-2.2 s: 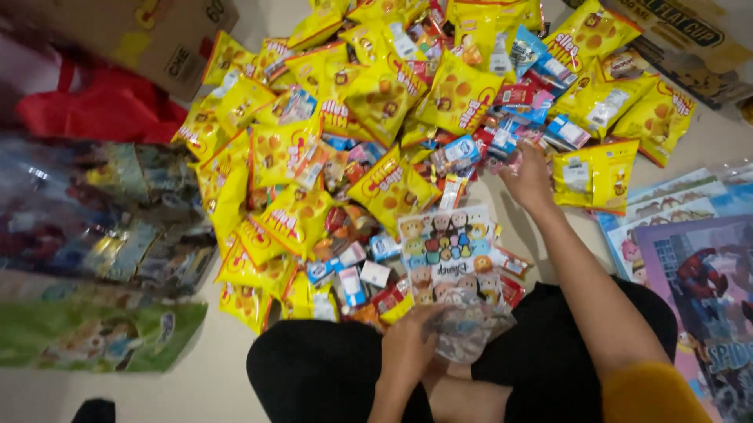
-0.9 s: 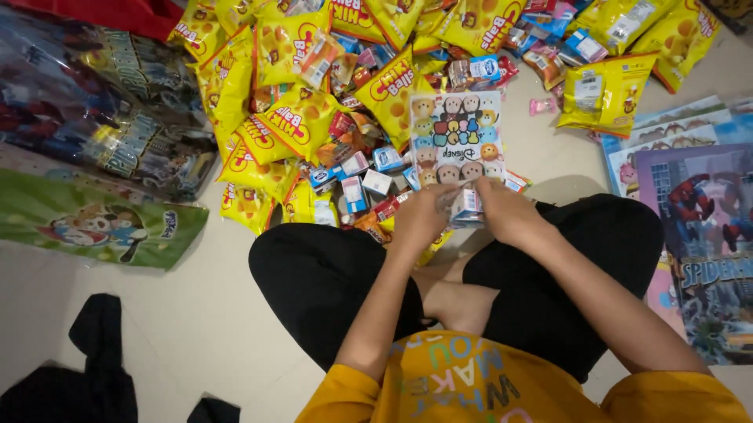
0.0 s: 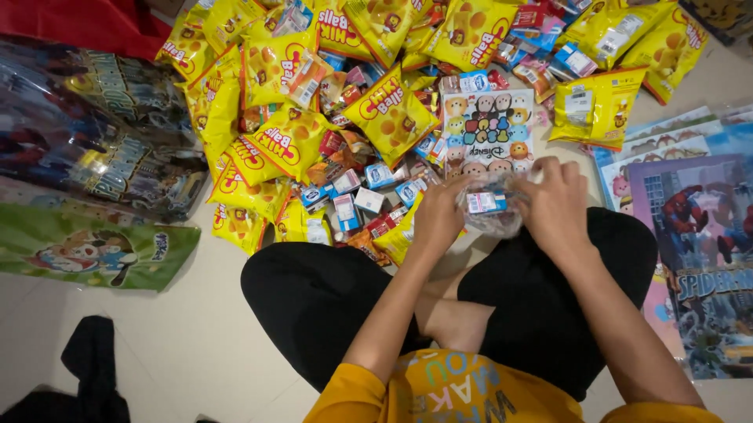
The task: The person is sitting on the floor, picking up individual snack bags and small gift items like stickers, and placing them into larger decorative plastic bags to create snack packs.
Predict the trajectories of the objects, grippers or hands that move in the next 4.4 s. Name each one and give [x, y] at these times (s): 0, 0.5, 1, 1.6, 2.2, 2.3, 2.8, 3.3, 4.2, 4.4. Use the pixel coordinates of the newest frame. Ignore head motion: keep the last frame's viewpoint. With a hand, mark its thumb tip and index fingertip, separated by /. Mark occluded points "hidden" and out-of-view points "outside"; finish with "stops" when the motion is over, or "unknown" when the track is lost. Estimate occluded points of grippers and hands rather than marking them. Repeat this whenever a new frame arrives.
Disney Tsum Tsum plastic gift bag: [488, 150] [501, 146] [504, 148] [503, 147] [509, 145] [508, 147] [507, 149] [500, 153] stops
red and gold snack packet: hidden hidden hidden hidden [476, 125] [527, 169] [504, 187] [487, 190] stops
left hand: [456, 209]/[475, 182] [460, 177]/[472, 157] [384, 191]/[386, 162] [452, 154]/[453, 132] [495, 153]/[488, 131] [524, 192]/[526, 173] [477, 175]/[481, 181] [389, 190]/[392, 183] [368, 248]/[366, 235] [368, 248]/[367, 235]
right hand: [519, 203]/[517, 187] [539, 194]/[527, 175] [541, 196]/[532, 169] [541, 193]/[532, 167] [537, 192]/[530, 166] [540, 195]/[531, 169] [544, 204]/[537, 167] [539, 201]/[533, 167] [535, 209]/[527, 176] [534, 213]/[525, 181]

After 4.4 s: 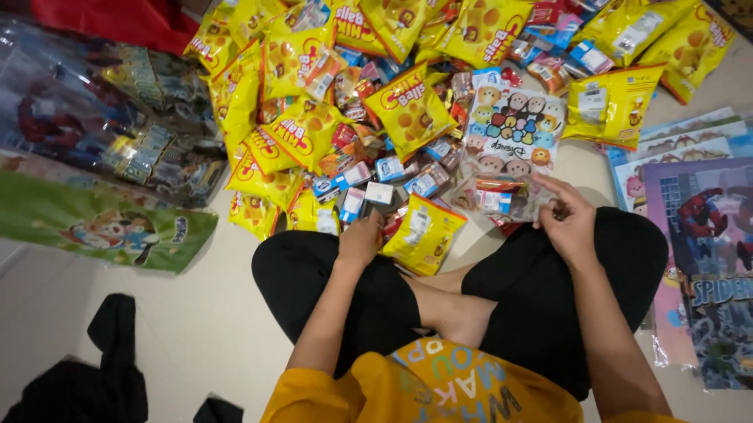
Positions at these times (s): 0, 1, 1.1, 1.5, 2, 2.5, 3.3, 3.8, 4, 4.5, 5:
small orange snack packet: hidden [380, 205] [372, 201] [414, 197] [511, 181] [507, 196] [507, 196] hidden hidden hidden hidden
red Good Time cookie packet: hidden [399, 164] [399, 164] [399, 164] [399, 164] [399, 164] [487, 171] [515, 194] stops
left hand: [378, 240]/[377, 227] [380, 209]/[366, 194] [377, 204]/[361, 200] [394, 184]/[382, 180] [484, 176]/[489, 171] [407, 182]/[397, 158] [492, 188]/[481, 169] [492, 189]/[496, 188] [408, 192]/[416, 174] [347, 187]/[317, 173] [399, 230]/[395, 192]

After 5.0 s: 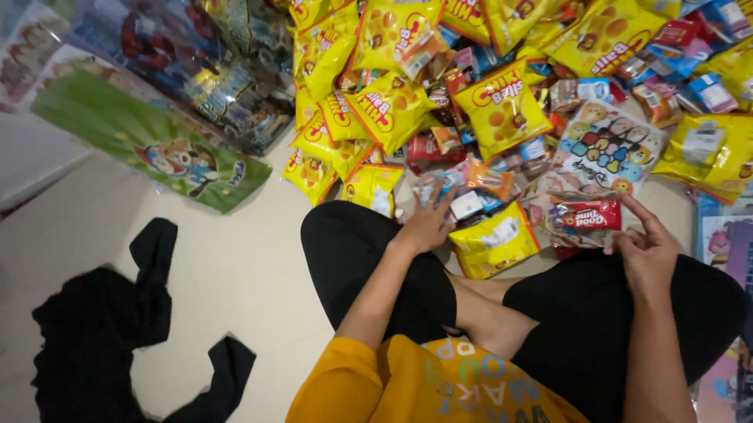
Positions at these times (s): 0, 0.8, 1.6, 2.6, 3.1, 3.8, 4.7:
Disney Tsum Tsum plastic gift bag: [594, 173] [590, 167] [590, 171] [598, 172] [613, 171] [638, 176] [613, 169]
small pink candy: hidden hidden hidden [464, 145] [597, 200] [606, 193] hidden
left hand: [453, 224]/[458, 185] [408, 165]/[408, 150] [416, 180]/[420, 159] [456, 154]/[458, 142] [585, 209]/[596, 195] [596, 194]/[590, 167] [543, 194]/[547, 192]
right hand: [616, 232]/[624, 195] [611, 230]/[623, 193] [610, 232]/[621, 194] [615, 239]/[624, 197] [620, 232]/[635, 191] [638, 234]/[655, 186] [635, 235]/[649, 191]

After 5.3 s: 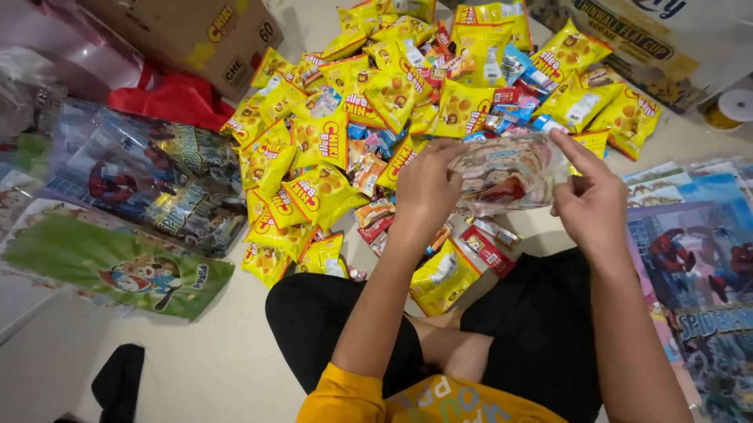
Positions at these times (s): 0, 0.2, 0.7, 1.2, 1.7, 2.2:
Disney Tsum Tsum plastic gift bag: [506, 173] [503, 176] [507, 185] [513, 179] [514, 191] [510, 181]
yellow Chiki Balls snack bag: [444, 277] [444, 277] [461, 287] [409, 197] [474, 170] [503, 175]
left hand: [450, 173]/[466, 148] [464, 165]/[470, 148] [452, 302]/[442, 268] [422, 242]/[410, 198] [508, 191]/[466, 157] [476, 207]/[455, 174]

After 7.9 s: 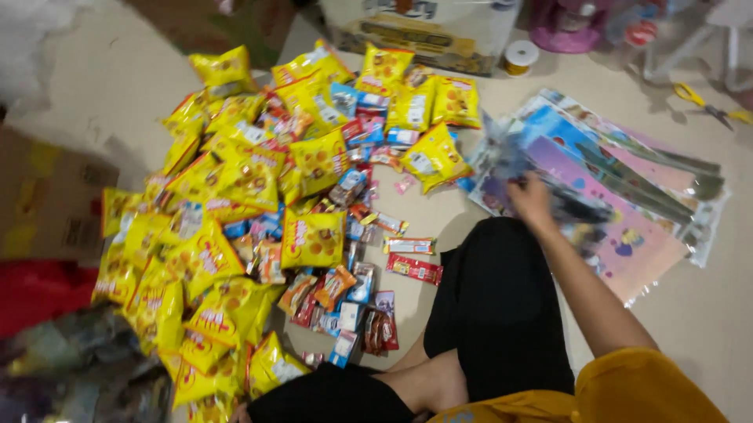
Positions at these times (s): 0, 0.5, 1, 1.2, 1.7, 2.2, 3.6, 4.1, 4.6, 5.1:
Spider-Man plastic gift bag: [535, 188] [348, 312] [377, 303] [362, 311] [375, 306] [376, 308] [379, 291] [378, 291] [380, 282] [384, 252]
small blue and pink milk carton: [344, 348] [344, 348] [344, 348] [344, 348] [344, 348] [344, 348] [345, 346] [291, 343] [395, 305] [395, 291]
right hand: [506, 181]/[512, 180] [394, 328]/[374, 330] [429, 300]/[412, 302] [412, 322]/[397, 301] [421, 319]/[416, 302] [419, 321]/[415, 304] [423, 304]/[401, 278] [411, 305]/[392, 278] [422, 310]/[399, 285] [419, 281]/[400, 252]

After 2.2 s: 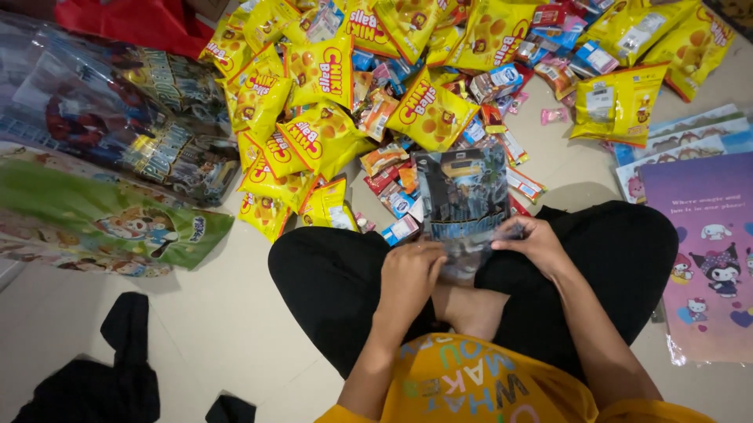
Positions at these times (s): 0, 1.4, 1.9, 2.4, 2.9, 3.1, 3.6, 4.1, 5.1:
Spider-Man plastic gift bag: [462, 211] [475, 198] [470, 199] [480, 190] [506, 164] [505, 165] [507, 163] [501, 168] [504, 157]
small blue and pink milk carton: [400, 230] [402, 228] [366, 194] [482, 220] [489, 207] [484, 208] [484, 208] [484, 208] hidden
orange and cream snack packet: [384, 159] [384, 159] [384, 159] [384, 159] [384, 159] [384, 159] [384, 159] [390, 151] [518, 197]
left hand: [447, 259]/[445, 260] [411, 239]/[393, 216] [368, 198]/[351, 184] [471, 227]/[473, 216] [476, 179]/[484, 184] [458, 192]/[466, 186] [449, 197]/[461, 178] [393, 164]/[387, 140] [523, 204]/[507, 178]
right hand: [492, 247]/[497, 231] [512, 235]/[506, 199] [494, 229]/[492, 194] [504, 239]/[497, 204] [519, 213]/[517, 175] [521, 213]/[518, 175] [532, 207]/[523, 170] [520, 214]/[514, 180] [529, 223]/[522, 190]

